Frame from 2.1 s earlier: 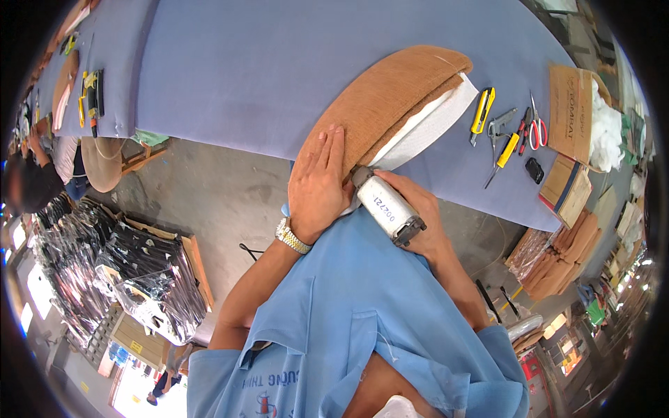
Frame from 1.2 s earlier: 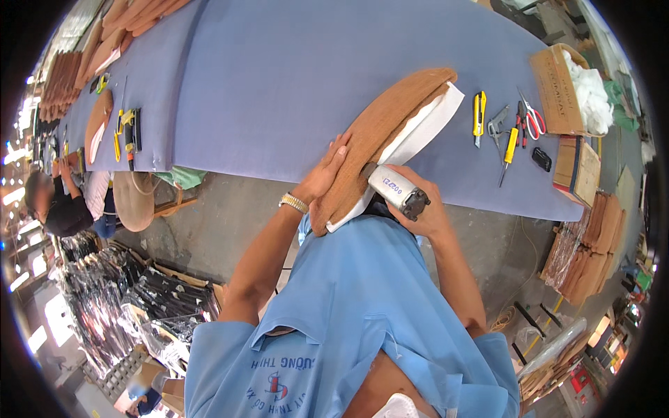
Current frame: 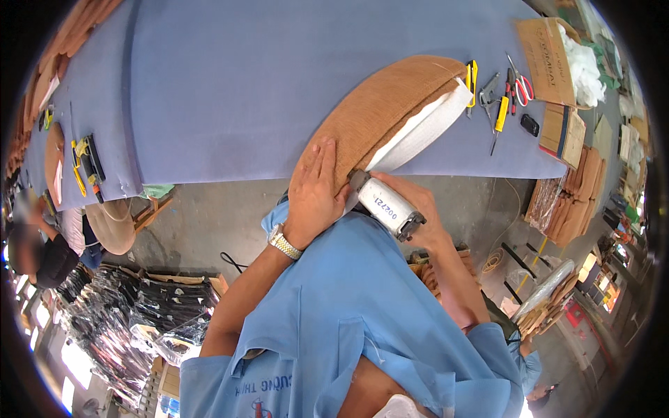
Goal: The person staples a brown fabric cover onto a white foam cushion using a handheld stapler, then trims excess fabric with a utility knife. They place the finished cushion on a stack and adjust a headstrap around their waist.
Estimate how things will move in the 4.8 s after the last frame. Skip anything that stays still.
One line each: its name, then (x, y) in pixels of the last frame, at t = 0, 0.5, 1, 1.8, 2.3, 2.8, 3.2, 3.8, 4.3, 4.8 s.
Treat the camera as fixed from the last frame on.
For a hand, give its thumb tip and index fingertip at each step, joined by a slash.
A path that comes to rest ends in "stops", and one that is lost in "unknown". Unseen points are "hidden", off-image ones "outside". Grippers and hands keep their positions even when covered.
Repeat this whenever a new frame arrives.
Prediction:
brown fabric-covered cushion: (378, 117) (379, 113) (378, 114) (379, 117) (377, 117) (375, 124) (378, 123) (377, 122) (369, 126) (362, 129)
silver pneumatic staple gun: (386, 206) (379, 207) (379, 205) (359, 210) (385, 233) (366, 219) (371, 221) (363, 229) (361, 215) (358, 219)
left hand: (344, 187)/(329, 141) (337, 182)/(326, 135) (338, 187)/(327, 136) (342, 183)/(330, 131) (332, 196)/(324, 140) (333, 195)/(316, 148) (335, 200)/(318, 151) (328, 202)/(317, 149) (328, 209)/(318, 144) (321, 210)/(307, 149)
right hand: (377, 228)/(377, 172) (372, 234)/(371, 172) (361, 234)/(370, 172) (354, 234)/(357, 184) (351, 217)/(353, 183) (359, 233)/(365, 185) (365, 245)/(363, 188) (358, 249)/(357, 196) (352, 232)/(353, 187) (347, 233)/(348, 189)

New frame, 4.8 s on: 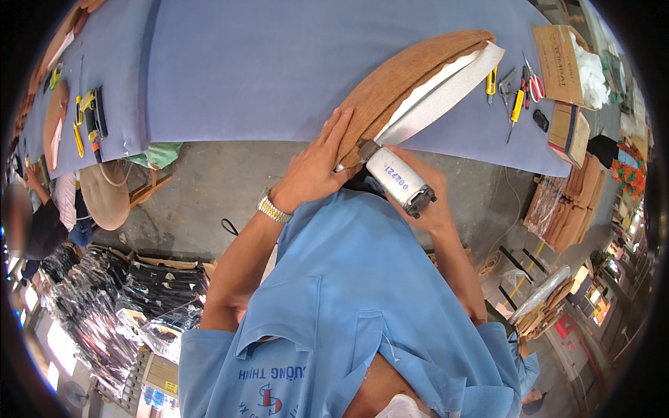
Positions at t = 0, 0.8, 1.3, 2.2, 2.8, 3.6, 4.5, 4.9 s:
brown fabric-covered cushion: (402, 92) (399, 101) (402, 99) (414, 100) (404, 98) (419, 15) (435, 79) (421, 61)
silver pneumatic staple gun: (397, 179) (392, 197) (399, 197) (438, 183) (463, 108) (453, 93) stops
yellow utility knife: (491, 82) (491, 82) (491, 82) (491, 82) (491, 82) (491, 82) (491, 82) (480, 68)
left hand: (352, 172)/(345, 107) (350, 181)/(354, 119) (353, 176)/(360, 116) (362, 175)/(358, 124) (359, 168)/(354, 136) unknown
right hand: (384, 193)/(389, 146) (380, 207)/(381, 160) (387, 211)/(389, 163) (436, 201)/(446, 162) (452, 99)/(432, 87) (440, 65)/outside (413, 120)/(410, 94) (474, 73)/(486, 72)

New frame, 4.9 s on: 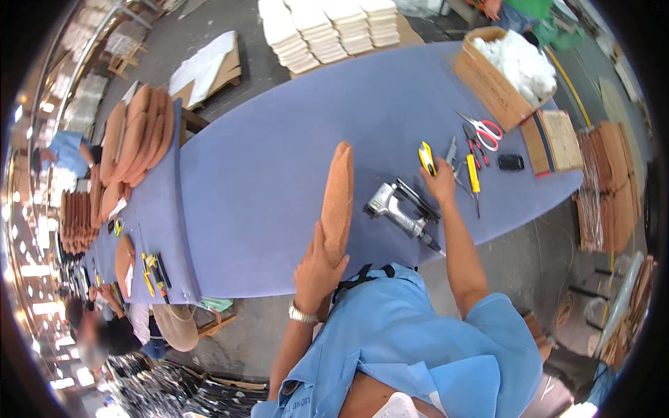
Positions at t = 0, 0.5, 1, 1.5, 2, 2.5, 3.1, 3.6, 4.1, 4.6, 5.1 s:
brown fabric-covered cushion: (337, 214) (304, 208) (325, 206) (325, 182) (325, 184) (324, 185) (318, 190) (325, 190) stops
yellow utility knife: (428, 160) (437, 155) (387, 137) (372, 123) (353, 131) (346, 135) (335, 132) (326, 131) (326, 136) (336, 154) (342, 164)
left hand: (347, 257)/(316, 221) (315, 201)/(279, 185) (313, 188)/(299, 171) (296, 146)/(310, 129) (316, 135)/(301, 131) (313, 142)/(298, 144) (297, 130)/(294, 138) (299, 129)/(295, 137) (298, 128)/(295, 138) stops
right hand: (423, 170)/(435, 160) (427, 147)/(433, 150) (398, 128)/(383, 123) (376, 121)/(365, 112) (341, 129)/(345, 119) (333, 131)/(337, 124) (319, 132)/(321, 122) (312, 132)/(316, 122) (313, 138)/(317, 128) (320, 156)/(324, 145) (325, 166)/(329, 154)

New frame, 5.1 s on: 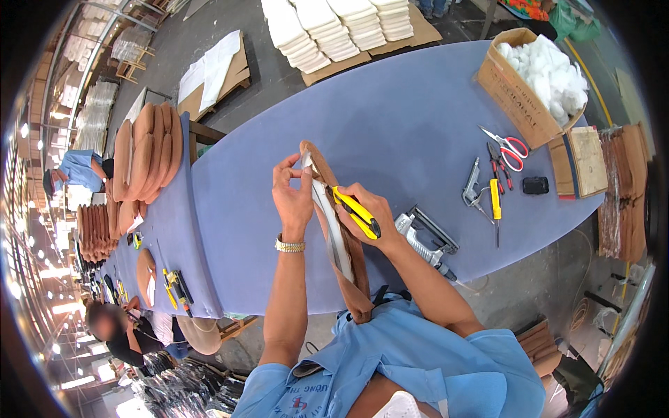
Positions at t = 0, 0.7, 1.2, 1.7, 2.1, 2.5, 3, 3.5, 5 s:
brown fabric-covered cushion: (339, 232) (336, 230) (338, 234) (335, 233) (335, 239) (335, 237) (334, 238) (329, 240) (322, 239)
yellow utility knife: (355, 212) (351, 187) (345, 197) (358, 234) (355, 235) (360, 227) (352, 217) (355, 253) (358, 310)
brown and white fabric strip: hidden hidden hidden (327, 177) (328, 177) (315, 188) (314, 182) (310, 197) (341, 269)
left hand: (306, 168)/(304, 177) (302, 162)/(303, 169) (308, 148)/(310, 154) (290, 125)/(292, 133) (332, 184)/(318, 177) (311, 171)/(313, 179) (316, 166)/(315, 178) (314, 167)/(313, 175) (348, 259)/(343, 252)
right hand: (339, 207)/(343, 193) (332, 183)/(335, 169) (329, 192)/(334, 178) (341, 229)/(344, 213) (338, 230)/(344, 214) (342, 224)/(347, 207) (335, 212)/(338, 197) (338, 248)/(343, 234) (343, 301)/(350, 289)

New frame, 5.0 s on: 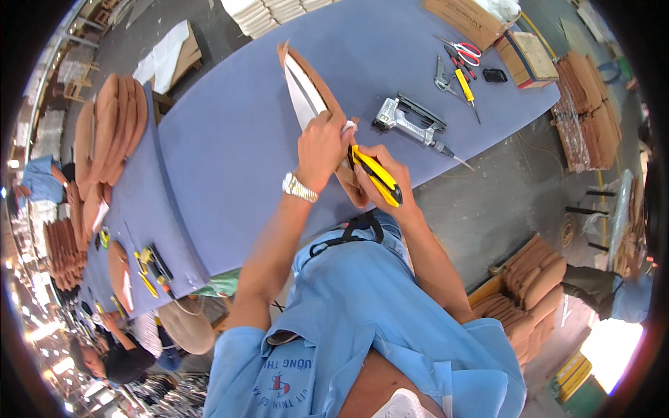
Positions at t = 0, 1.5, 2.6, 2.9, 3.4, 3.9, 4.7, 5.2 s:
brown fabric-covered cushion: (319, 115) (317, 128) (325, 127) (330, 121) (333, 121) (320, 126) (318, 126) (323, 127)
yellow utility knife: (376, 176) (378, 204) (379, 220) (384, 218) (396, 215) (383, 204) (373, 212) (376, 220)
brown and white fabric strip: (348, 130) (348, 143) (351, 144) (357, 139) (358, 137) (342, 144) (343, 138) (344, 137)
left hand: (349, 131)/(343, 125) (354, 158)/(333, 162) (355, 145)/(347, 158) (359, 140)/(352, 154) (354, 138)/(348, 153) (331, 149)/(318, 161) (340, 141)/(334, 155) (335, 132)/(334, 141)
right hand: (358, 168)/(362, 152) (358, 200)/(363, 181) (369, 208)/(374, 194) (374, 207)/(380, 191) (380, 201)/(388, 185) (362, 191)/(368, 174) (360, 202)/(364, 187) (365, 210)/(370, 195)

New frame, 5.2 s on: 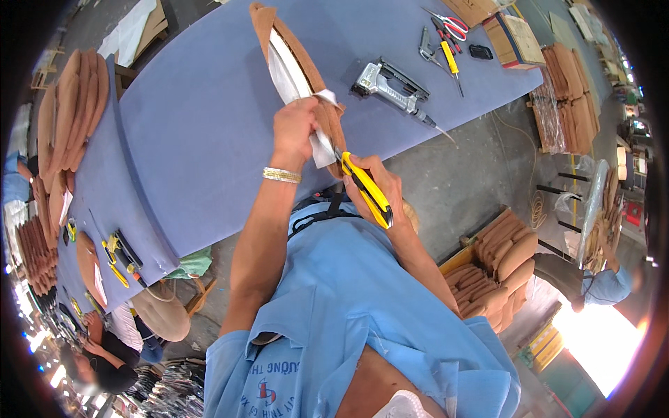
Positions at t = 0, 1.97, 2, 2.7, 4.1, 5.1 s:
brown fabric-covered cushion: (301, 89) (269, 120) (269, 120) (269, 120) (269, 120) (271, 112)
yellow utility knife: (366, 189) (432, 73) stops
brown and white fabric strip: (325, 99) (362, 127) (357, 137) (372, 146) hidden hidden
left hand: (313, 95)/(312, 104) (383, 141)/(379, 140) (384, 144)/(380, 141) (379, 153)/(365, 142) (302, 252)/(301, 248) (253, 133)/(242, 142)
right hand: (347, 178)/(353, 161) (373, 122)/(354, 125) (368, 132)/(348, 136) (377, 148)/(370, 152) (330, 182)/(318, 173) (317, 135)/(320, 134)

